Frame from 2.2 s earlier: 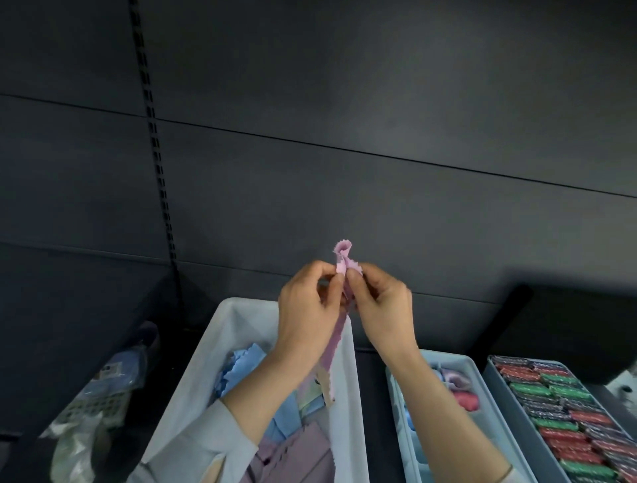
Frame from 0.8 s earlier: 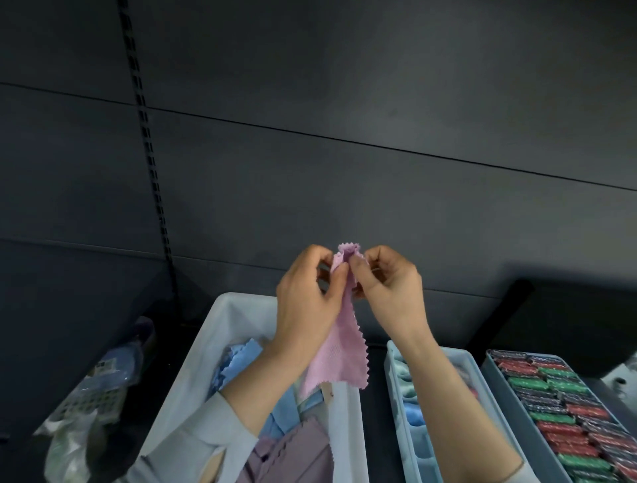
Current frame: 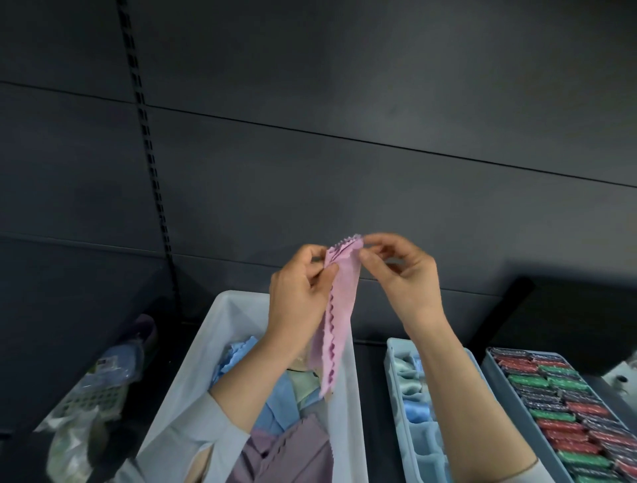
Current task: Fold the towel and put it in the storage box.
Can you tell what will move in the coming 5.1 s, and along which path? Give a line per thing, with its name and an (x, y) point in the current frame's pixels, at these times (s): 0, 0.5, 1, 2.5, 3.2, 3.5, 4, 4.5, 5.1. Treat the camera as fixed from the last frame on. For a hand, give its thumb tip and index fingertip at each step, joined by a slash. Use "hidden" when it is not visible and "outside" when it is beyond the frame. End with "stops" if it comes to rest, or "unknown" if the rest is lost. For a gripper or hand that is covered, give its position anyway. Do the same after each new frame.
pink cloth: (339, 309) (352, 306) (340, 330) (332, 342) (338, 324) (345, 313) (328, 308) (338, 324) (339, 328)
left hand: (334, 264)/(331, 257) (345, 313)/(332, 317) (329, 298)/(331, 299) (334, 311)/(334, 309) (318, 284)/(333, 282) (338, 307)/(334, 285) (321, 287)/(304, 265) (327, 306)/(333, 298) (334, 318)/(334, 305)
right hand: (360, 254)/(363, 240) (366, 252)/(360, 253) (348, 314)/(342, 309) (342, 315)/(335, 312) (359, 296)/(345, 295) (369, 287)/(352, 264) (340, 324)/(330, 295) (353, 308)/(340, 298) (352, 315)/(348, 299)

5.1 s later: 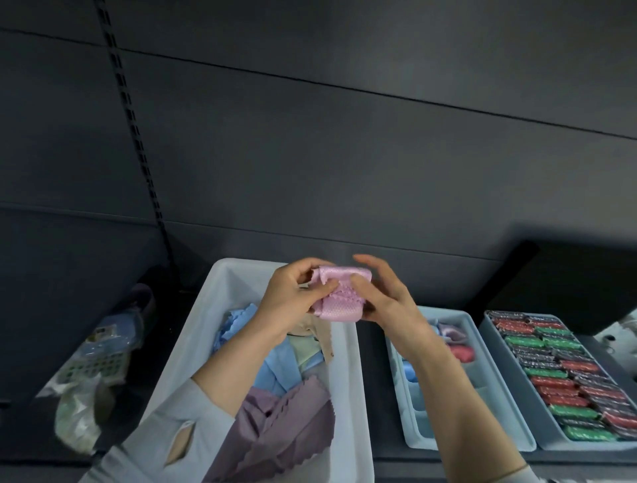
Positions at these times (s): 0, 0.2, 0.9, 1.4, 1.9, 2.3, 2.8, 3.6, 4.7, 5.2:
pink cloth: (341, 294) (346, 313) (462, 372) (437, 370) (430, 372) (440, 373) stops
blue cloth: (276, 364) (276, 364) (276, 364) (276, 364) (276, 364) (276, 364) (260, 350) (336, 342) (300, 332) (298, 314)
left hand: (336, 283)/(336, 270) (328, 306)/(340, 289) (416, 387)/(422, 358) (407, 383)/(413, 371) (408, 377)/(413, 371) (421, 349)/(420, 329) (244, 378)/(237, 353) (315, 327)/(324, 279) (321, 279)/(314, 296) (280, 263)/(286, 259)
right hand: (354, 280)/(350, 264) (357, 308)/(349, 296) (464, 383)/(465, 370) (451, 376)/(450, 367) (441, 388)/(438, 379) (448, 353)/(448, 353) (284, 352)/(288, 344) (344, 279)/(332, 290) (329, 294)/(325, 288) (374, 273)/(358, 262)

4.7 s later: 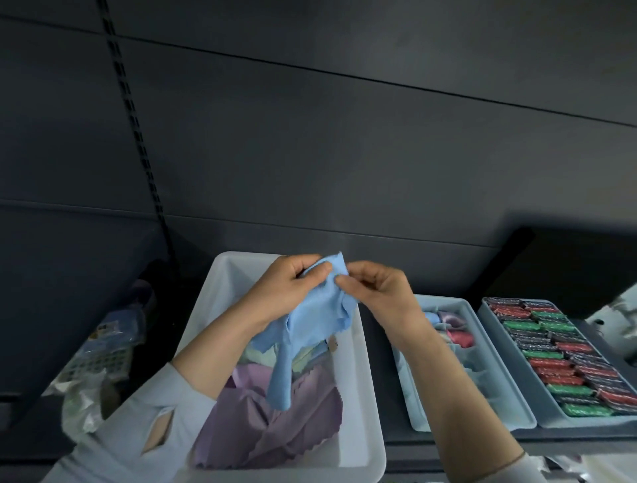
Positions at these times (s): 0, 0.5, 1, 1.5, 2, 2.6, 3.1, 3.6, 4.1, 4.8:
blue cloth: (311, 319) (307, 301) (348, 312) (333, 330) (335, 306) (325, 306) (338, 293) (320, 272) (340, 297) (334, 287)
left hand: (331, 265)/(323, 283) (288, 251)/(294, 247) (335, 281)/(327, 256) (341, 279)/(330, 248) (272, 275)/(274, 272) (332, 249)/(333, 244) (320, 267)/(321, 221) (314, 223)/(312, 231) (321, 234)/(315, 241) (340, 240)/(332, 228)
right hand: (338, 280)/(334, 275) (380, 260)/(365, 250) (357, 250)/(365, 260) (368, 242)/(370, 243) (407, 255)/(407, 251) (332, 235)/(339, 250) (362, 251)/(367, 243) (378, 248)/(383, 250) (378, 234)/(390, 247) (354, 248)/(361, 228)

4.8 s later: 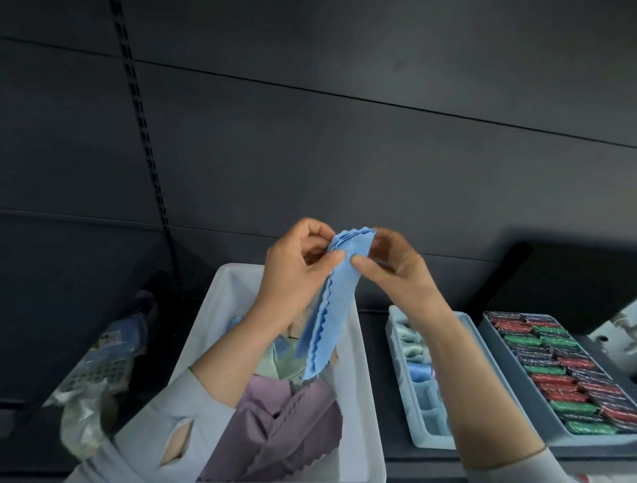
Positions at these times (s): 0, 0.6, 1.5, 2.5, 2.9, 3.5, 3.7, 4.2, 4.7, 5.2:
blue cloth: (334, 299) (329, 330) (339, 287) (353, 289) (335, 288) (340, 276) (337, 280) (355, 311) (453, 356) (486, 362)
left hand: (341, 252)/(333, 241) (335, 297)/(335, 289) (312, 270)/(325, 273) (332, 286)/(334, 300) (315, 260)/(327, 279) (329, 298)/(324, 272) (343, 297)/(310, 259) (330, 311)/(346, 308) (422, 370)/(428, 356) (447, 377)/(446, 361)
right hand: (355, 260)/(361, 241) (346, 280)/(338, 295) (371, 258)/(353, 256) (363, 272)/(371, 295) (347, 298)/(342, 281) (353, 285)/(370, 276) (346, 289)/(357, 277) (367, 322)/(365, 315) (433, 374)/(438, 362) (485, 383)/(475, 365)

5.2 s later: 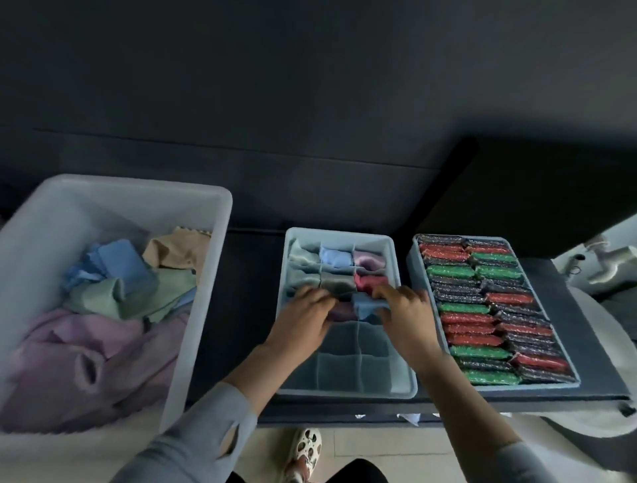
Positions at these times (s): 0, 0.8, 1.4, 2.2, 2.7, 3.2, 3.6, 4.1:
blue cloth: (369, 307) (366, 310) (343, 325) stops
pale green cloth: (134, 297) (134, 297) (104, 302) (67, 295) (5, 280) (16, 271) outside (1, 290)
left hand: (335, 316)/(340, 297) (328, 308)/(336, 291) (70, 314)/(79, 294) (66, 253)/(73, 239) outside outside outside outside
right hand: (385, 320)/(376, 301) (386, 316)/(369, 299) (123, 288)/(130, 298) (46, 262)/(70, 241) (27, 265)/(23, 227) (74, 234)/(84, 236) outside outside

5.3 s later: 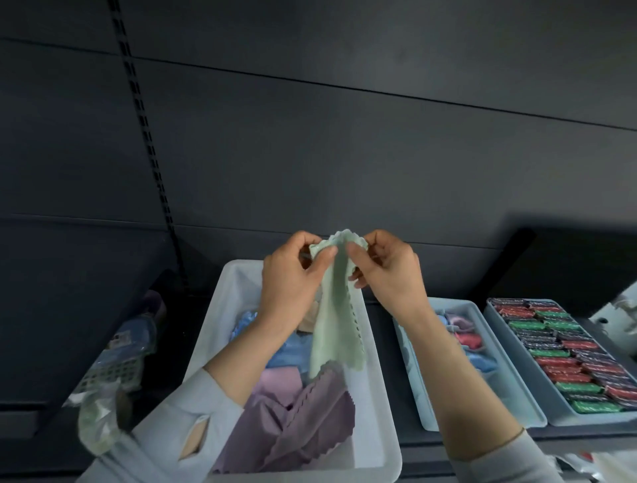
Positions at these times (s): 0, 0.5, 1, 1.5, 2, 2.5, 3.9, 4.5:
pale green cloth: (337, 304) (327, 289) (340, 312) (333, 308) (339, 297) (335, 296) (341, 301) (398, 351)
left hand: (332, 247)/(326, 249) (328, 252)/(334, 252) (335, 303)/(337, 297) (318, 289)/(331, 282) (320, 270)/(327, 269) (328, 290)/(312, 268) (325, 303)/(338, 285) (388, 354)/(399, 338)
right hand: (351, 246)/(359, 258) (357, 255)/(350, 244) (348, 283)/(341, 284) (357, 291)/(340, 289) (348, 281)/(345, 284) (339, 316)/(334, 291) (353, 304)/(346, 292) (399, 355)/(396, 346)

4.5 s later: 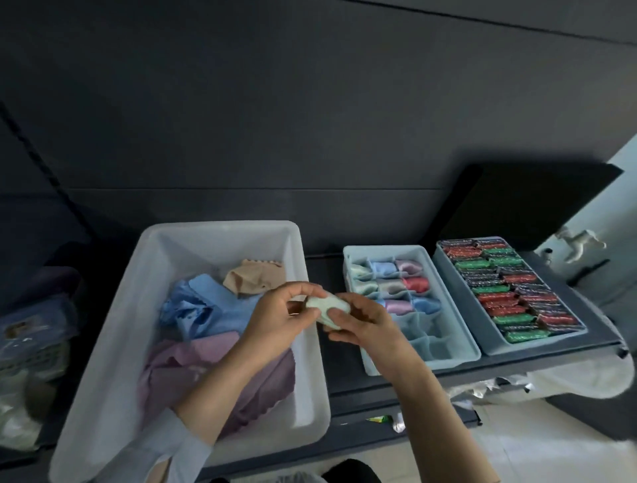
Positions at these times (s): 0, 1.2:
pale green cloth: (328, 309) (370, 330)
left hand: (317, 312)/(326, 296) (368, 341)/(359, 317)
right hand: (330, 313)/(329, 303) (381, 324)/(369, 319)

